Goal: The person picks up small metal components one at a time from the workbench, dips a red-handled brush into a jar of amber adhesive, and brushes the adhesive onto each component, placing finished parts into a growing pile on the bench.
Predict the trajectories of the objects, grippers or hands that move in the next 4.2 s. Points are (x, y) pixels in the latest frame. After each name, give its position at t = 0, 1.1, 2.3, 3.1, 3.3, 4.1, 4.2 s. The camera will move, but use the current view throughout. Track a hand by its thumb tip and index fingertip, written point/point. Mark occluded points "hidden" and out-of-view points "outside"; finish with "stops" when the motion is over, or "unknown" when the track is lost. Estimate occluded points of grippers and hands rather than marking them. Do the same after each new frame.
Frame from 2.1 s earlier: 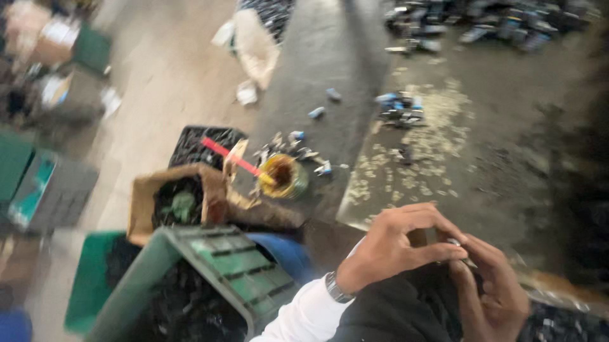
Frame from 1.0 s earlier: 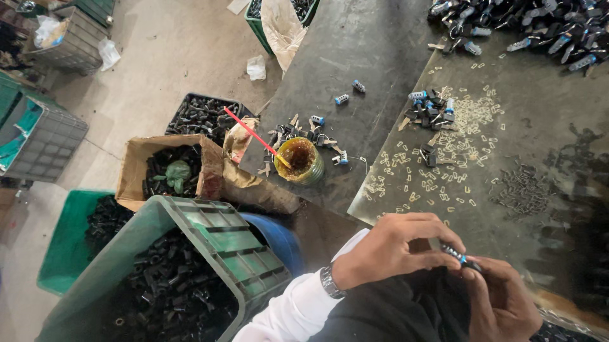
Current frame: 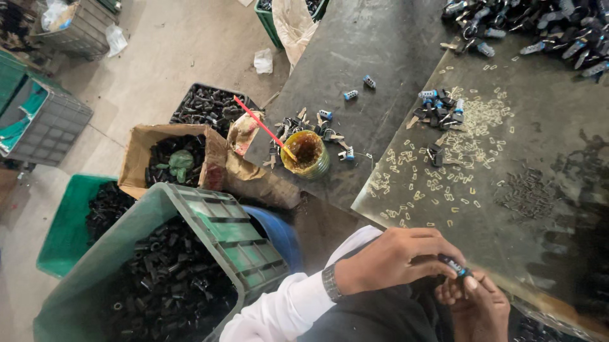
silver and blue lock cylinder with keys: (457, 268) (457, 277) (460, 295) (474, 309) (474, 310) (478, 291) (476, 290)
left hand: (450, 275)/(455, 263) (450, 285)/(455, 271) (455, 295)/(472, 290) (479, 215)/(498, 205) (485, 216)/(508, 200) (473, 249)/(486, 216) (459, 265)/(474, 232)
right hand: (472, 277)/(464, 286) (474, 280)/(470, 292) (476, 300)/(456, 280) (466, 313)/(464, 309) (487, 317)/(461, 307) (480, 302)/(473, 290) (479, 301)/(472, 289)

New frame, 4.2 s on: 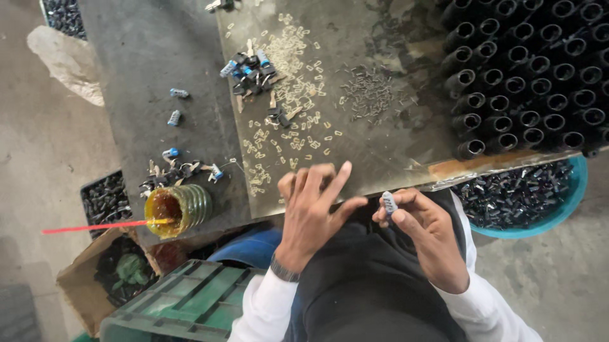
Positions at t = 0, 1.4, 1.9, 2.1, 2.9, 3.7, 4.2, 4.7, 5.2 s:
red-handled brush: (107, 226) (107, 226) (107, 226) (107, 226) (108, 214) (96, 237) (98, 246) (102, 242) (125, 231)
silver and blue lock cylinder with keys: (388, 204) (370, 206) (370, 207) (368, 217) (364, 204) (352, 200) (349, 202) stops
left hand: (359, 199)/(346, 166) (358, 205)/(357, 195) (361, 205)/(360, 196) (353, 219)/(351, 203) (109, 212)/(109, 203) (103, 224)/(102, 222) (102, 234)/(101, 231) (110, 232)/(109, 226) (126, 228)/(132, 218)
right hand: (395, 212)/(386, 205) (379, 216)/(374, 210) (379, 218)/(373, 210) (379, 226)/(373, 218) (370, 215)/(367, 204) (359, 209)/(354, 205) (357, 211)/(353, 203) stops

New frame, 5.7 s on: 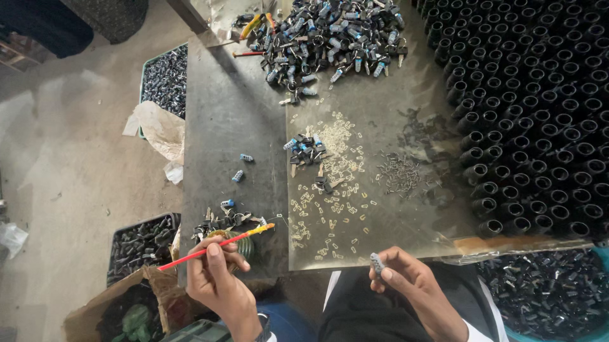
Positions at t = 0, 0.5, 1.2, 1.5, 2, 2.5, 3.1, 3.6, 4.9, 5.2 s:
red-handled brush: (217, 247) (276, 234) (333, 233) (345, 242) (346, 243) (338, 243) (179, 293) (179, 284) stops
silver and blue lock cylinder with keys: (377, 263) (389, 257) (422, 244) (422, 249) (419, 247) (413, 247) (442, 263) hidden hidden hidden
left hand: (212, 246)/(219, 239) (262, 234)/(271, 231) (322, 234)/(327, 225) (336, 243)/(339, 237) (338, 244)/(341, 236) (332, 243)/(334, 237) (177, 290)/(185, 289) (276, 230)/(274, 228) (330, 166)/(316, 139) (315, 178)/(301, 162)
right hand: (384, 270)/(378, 268) (399, 262)/(387, 260) (434, 255)/(427, 247) (436, 259)/(429, 251) (430, 258)/(425, 251) (423, 257)/(419, 248) (452, 271)/(442, 265) (520, 283)/(517, 274) (475, 257)/(477, 247) (467, 263)/(470, 252)

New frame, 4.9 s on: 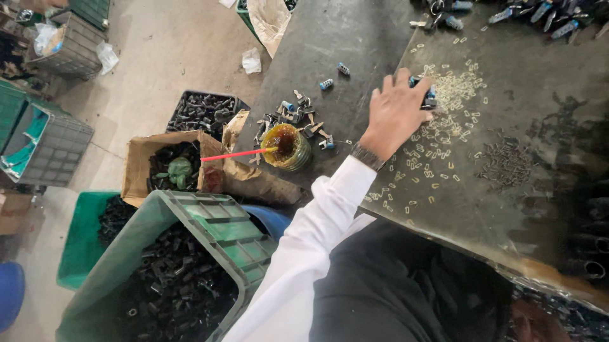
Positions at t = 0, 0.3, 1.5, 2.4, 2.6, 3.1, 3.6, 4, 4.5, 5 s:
silver and blue lock cylinder with keys: hidden hidden (425, 197) (434, 225) (431, 230) (427, 235) (438, 235) (439, 234) (437, 242) (448, 262)
left hand: (427, 119)/(431, 82) (407, 123)/(403, 98) (444, 204)/(446, 190) (452, 238)/(443, 219) (451, 242)/(439, 227) (445, 252)/(432, 235) (447, 247)/(444, 231) (443, 244)/(444, 231) (439, 249)/(441, 239) (441, 267)/(459, 246)
right hand: (515, 283)/(524, 276) (503, 283)/(513, 276) (455, 238)/(475, 216) (447, 245)/(458, 227) (446, 253)/(444, 234) (437, 255)/(433, 234) (433, 254)/(447, 234) (441, 256)/(459, 237) (452, 258)/(460, 248) (454, 278)/(444, 266)

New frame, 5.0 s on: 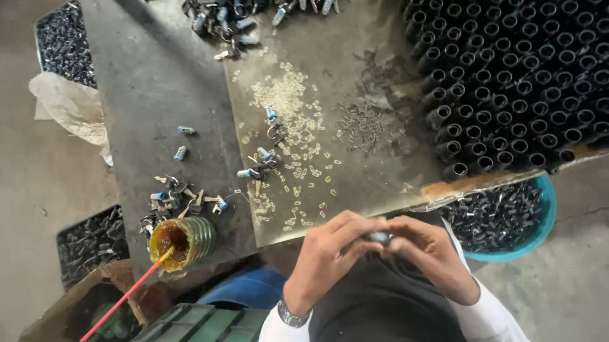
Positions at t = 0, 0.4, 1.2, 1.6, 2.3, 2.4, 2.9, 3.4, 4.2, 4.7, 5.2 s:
red-handled brush: (128, 294) (128, 294) (128, 294) (128, 294) (128, 294) (128, 294) (128, 294) (128, 294) (243, 259) (281, 247) (283, 244)
silver and blue lock cylinder with keys: (378, 237) (388, 235) (398, 223) (390, 222) (378, 233) (376, 233) (373, 239) (368, 232) (342, 249) (356, 240) (355, 239)
left hand: (374, 249)/(373, 223) (341, 168)/(349, 151) (357, 196)/(350, 172) (343, 226)/(342, 219) (372, 235)/(366, 227) (370, 235)/(365, 227) (365, 250)/(346, 222) (174, 287)/(155, 281) (220, 266)/(228, 261) (268, 250)/(272, 243) (268, 247)/(271, 243)
right hand: (392, 243)/(380, 237) (395, 248)/(385, 234) (400, 231)/(395, 226) (403, 228)/(395, 222) (382, 249)/(389, 239) (380, 250)/(387, 239) (377, 252)/(384, 241) (370, 243)/(373, 233) (351, 260)/(356, 250) (363, 250)/(369, 240) (362, 249)/(368, 241)

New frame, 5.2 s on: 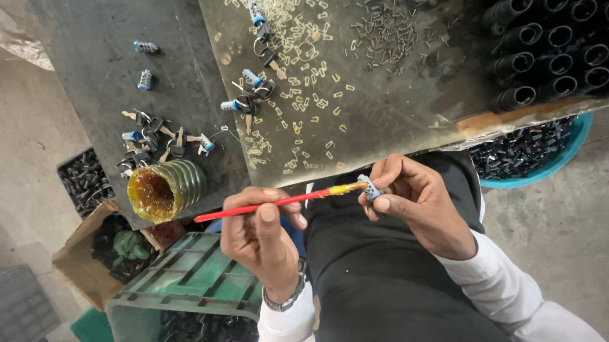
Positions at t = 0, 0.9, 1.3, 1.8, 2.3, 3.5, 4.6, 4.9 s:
red-handled brush: (281, 202) (92, 229) stops
silver and blue lock cylinder with keys: (231, 105) (231, 105) (224, 109) (316, 138) (399, 160) (415, 171) (410, 161) (401, 164)
left hand: (262, 207)/(267, 199) (211, 161)/(194, 154) (226, 113)/(214, 104) (319, 144)/(307, 139) (384, 157)/(383, 142) (366, 84)/(376, 62) (379, 169)/(361, 126) (344, 178)/(341, 164)
right hand: (377, 200)/(386, 190) (479, 144)/(497, 121) (483, 175)/(485, 168) (390, 172)/(404, 140) (396, 175)/(395, 165) (418, 185)/(422, 178) (403, 173)/(403, 166) (387, 177)/(387, 169)

